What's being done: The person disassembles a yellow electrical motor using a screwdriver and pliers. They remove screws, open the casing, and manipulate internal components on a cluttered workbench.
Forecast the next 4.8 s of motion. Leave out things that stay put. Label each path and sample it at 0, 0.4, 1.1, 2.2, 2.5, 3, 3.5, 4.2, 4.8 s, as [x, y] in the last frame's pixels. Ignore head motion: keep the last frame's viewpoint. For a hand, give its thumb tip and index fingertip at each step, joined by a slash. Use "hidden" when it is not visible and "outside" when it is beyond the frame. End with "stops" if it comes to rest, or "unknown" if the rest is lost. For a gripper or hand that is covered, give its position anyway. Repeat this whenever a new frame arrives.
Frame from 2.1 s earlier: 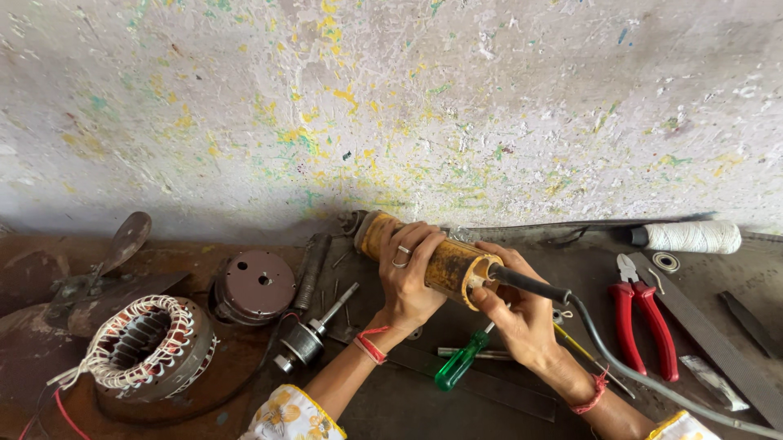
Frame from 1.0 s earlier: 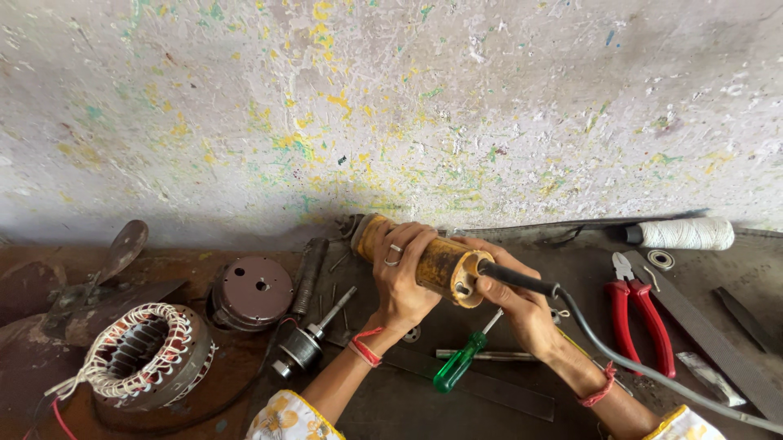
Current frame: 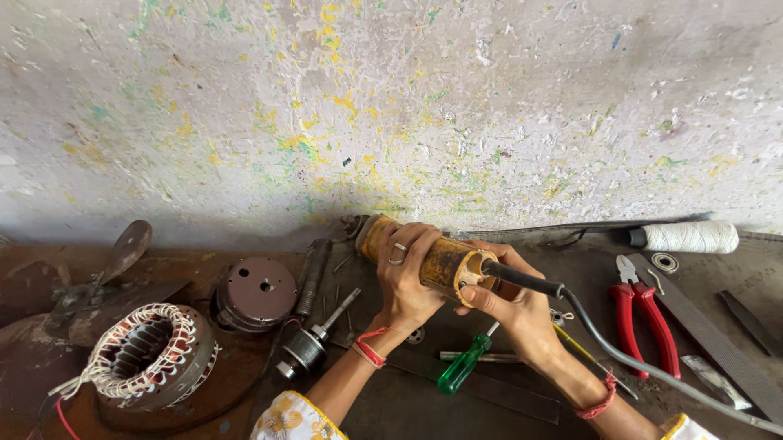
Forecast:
yellow angle grinder: [421, 255] [422, 255] [422, 253] [389, 244] [392, 240] [383, 242] stops
green screwdriver handle: [462, 365] [462, 365] [462, 365] [530, 321] [561, 272] [452, 307] [461, 291] [421, 267] [425, 290]
steel screwdriver shaft: [493, 329] [493, 329] [493, 329] [467, 316] [498, 262] [403, 249] [417, 224] [438, 218] [433, 223]
red-handled pliers: [640, 314] [640, 314] [640, 314] [640, 314] [640, 314] [640, 314] [640, 314] [626, 296] [507, 273]
left hand: [461, 266]/[437, 231] [460, 265]/[437, 231] [457, 255]/[436, 225] [417, 261]/[433, 223] [427, 268]/[434, 221] [401, 226]/[419, 239] [436, 248]/[458, 255] [437, 265]/[428, 251] [458, 271]/[462, 251]
right hand: [464, 290]/[468, 248] [470, 285]/[470, 243] [492, 368]/[474, 340] [527, 312]/[533, 312] [592, 266]/[572, 257] [470, 294]/[439, 297] [468, 296]/[467, 276] [608, 293]/[630, 300] [558, 270]/[529, 279]

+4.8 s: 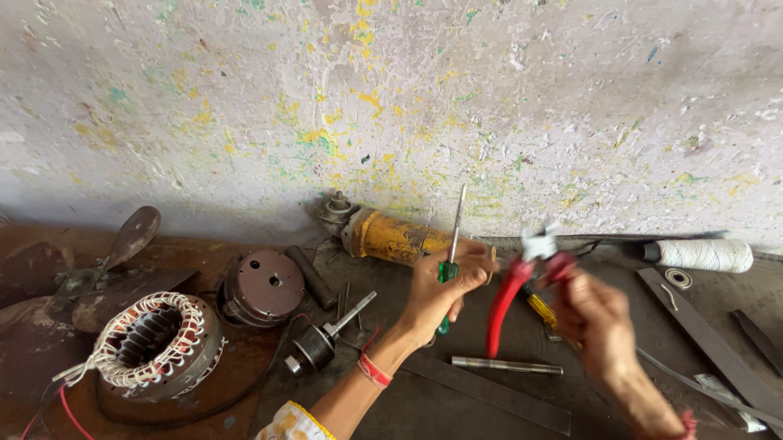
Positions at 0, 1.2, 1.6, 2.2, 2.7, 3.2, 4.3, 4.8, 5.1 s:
green screwdriver handle: [445, 291] [442, 283] [435, 280] [444, 289] [449, 294] [455, 280] [451, 297] [461, 302] [466, 295]
steel screwdriver shaft: [458, 224] [449, 225] [462, 237] [485, 259] [505, 275] [487, 226] [516, 282] [529, 289] [523, 266]
red-handled pliers: [533, 279] [499, 295] [498, 287] [496, 297] [498, 309] [531, 305] [505, 303] [508, 314] [506, 310]
left hand: [482, 274]/[484, 254] [472, 272]/[460, 258] [453, 274]/[443, 228] [457, 292]/[451, 226] [460, 292]/[464, 243] [478, 276]/[460, 300] [467, 301]/[462, 293] [475, 303]/[475, 295] [483, 296]/[474, 300]
right hand: [581, 279]/[549, 286] [497, 321]/[504, 310] [510, 320]/[502, 297] [513, 335]/[519, 281] [512, 356]/[506, 286] [508, 336]/[513, 289] [512, 332]/[516, 265] [510, 344]/[504, 300] [502, 344]/[496, 302]

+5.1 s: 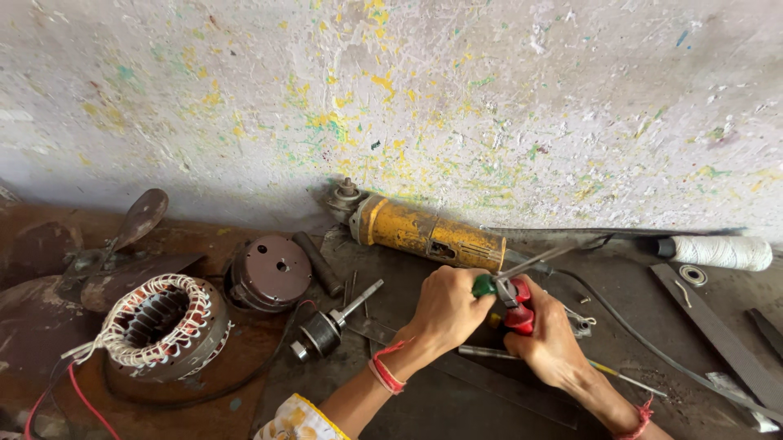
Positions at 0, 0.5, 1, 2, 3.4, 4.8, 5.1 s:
green screwdriver handle: [475, 290] [463, 295] [459, 302] [485, 303] [460, 275] [479, 271] [509, 274]
steel screwdriver shaft: [535, 260] [522, 265] [513, 280] [529, 262] [517, 237] [498, 214] [507, 221]
red-handled pliers: [517, 306] [539, 299] [534, 309] [532, 312] [531, 286] [546, 315] [546, 315]
left hand: [493, 290]/[483, 294] [488, 308]/[465, 308] [485, 320]/[474, 308] [503, 310]/[505, 304] [486, 276]/[469, 281] [480, 269]/[490, 269] [457, 250]/[459, 239]
right hand: [511, 340]/[505, 297] [530, 332]/[535, 284] [529, 339]/[528, 301] [516, 335]/[506, 302] [514, 301]/[534, 265] [477, 265]/[475, 263] [505, 260]/[487, 260]

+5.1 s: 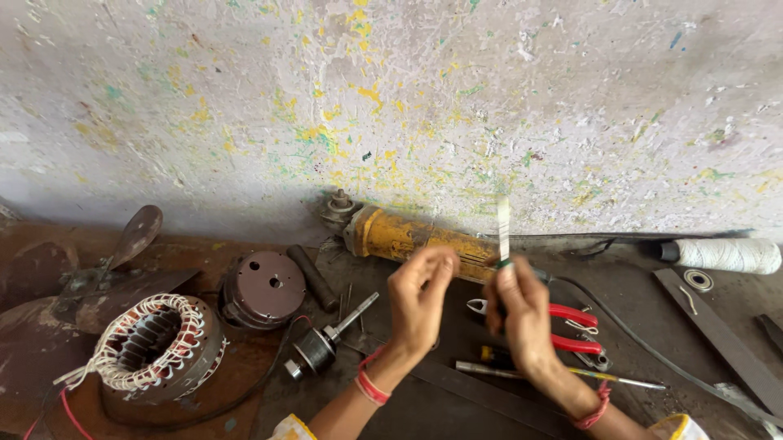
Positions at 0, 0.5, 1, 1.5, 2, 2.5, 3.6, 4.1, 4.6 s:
green screwdriver handle: [507, 284] [462, 300] [463, 311] [457, 293] [485, 273] [422, 256] [442, 273] [456, 287] [459, 290]
steel screwdriver shaft: [504, 229] [433, 245] [425, 259] [448, 235] [471, 211] [431, 207] [471, 225] [501, 247] [512, 260]
red-handled pliers: [547, 324] [547, 324] [547, 324] [547, 324] [547, 324] [525, 315] [516, 285] [506, 289] [508, 299]
left hand: [453, 260]/[456, 248] [442, 253]/[449, 250] [401, 222]/[415, 247] [395, 195]/[413, 222] [466, 244]/[478, 252] [437, 242]/[441, 253] [464, 271]/[462, 268] [473, 286]/[471, 278] [475, 288]/[475, 277]
right hand: [502, 269]/[485, 269] [463, 298]/[448, 295] [459, 290]/[451, 312] [452, 281]/[456, 308] [473, 272]/[463, 279] [529, 360]/[515, 312] [526, 303]/[522, 268] [531, 318]/[513, 260] [520, 324]/[514, 280]

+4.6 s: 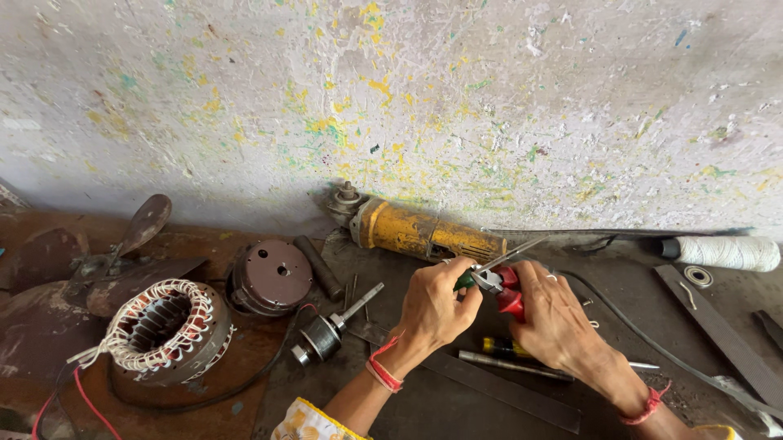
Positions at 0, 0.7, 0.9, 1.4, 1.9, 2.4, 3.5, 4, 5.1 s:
green screwdriver handle: [459, 282] [443, 279] [438, 284] [450, 286] [447, 295] [449, 285] [466, 294] [446, 273] [447, 277]
steel screwdriver shaft: [510, 253] [510, 270] [504, 290] [513, 265] [510, 289] [515, 292] [530, 274] [615, 233] [509, 279]
red-handled pliers: [507, 291] [504, 297] [502, 301] [504, 297] [503, 303] [506, 302] [503, 311] stops
left hand: [474, 280]/[474, 269] [448, 276]/[453, 271] [433, 278]/[437, 281] [465, 292]/[466, 284] [455, 304]/[456, 290] [448, 286]/[454, 279] [474, 300]/[469, 302] [460, 279]/[451, 277] [452, 283]/[449, 265]
right hand: [517, 316]/[512, 273] [513, 316]/[507, 292] [519, 321]/[501, 291] [504, 325]/[509, 269] [505, 317]/[503, 289] [509, 315]/[506, 291] [502, 286]/[495, 282] [606, 228]/[584, 233] [518, 285]/[513, 273]

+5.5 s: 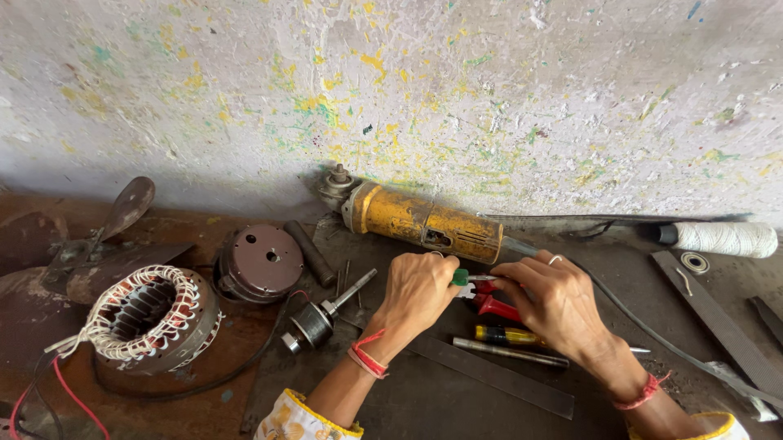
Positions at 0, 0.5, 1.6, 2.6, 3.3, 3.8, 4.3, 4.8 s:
green screwdriver handle: [451, 277] [459, 283] [441, 272] [565, 255] [597, 243] [617, 246] [634, 262] [602, 260]
steel screwdriver shaft: [495, 279] [496, 287] [489, 273] [530, 186] [533, 197] [528, 207] [528, 232] [520, 222]
left hand: [456, 284]/[443, 277] [458, 278]/[452, 281] [452, 267]/[439, 271] [496, 268]/[495, 212] [480, 270]/[496, 219] [469, 242]/[486, 187] [455, 249]/[486, 190] [454, 252]/[485, 191]
right hand: [498, 282]/[501, 272] [492, 292]/[493, 273] [513, 279]/[512, 257] [565, 236]/[554, 243] [581, 240]/[583, 230] [598, 248]/[604, 229] [607, 265]/[616, 247] [586, 263]/[589, 248]

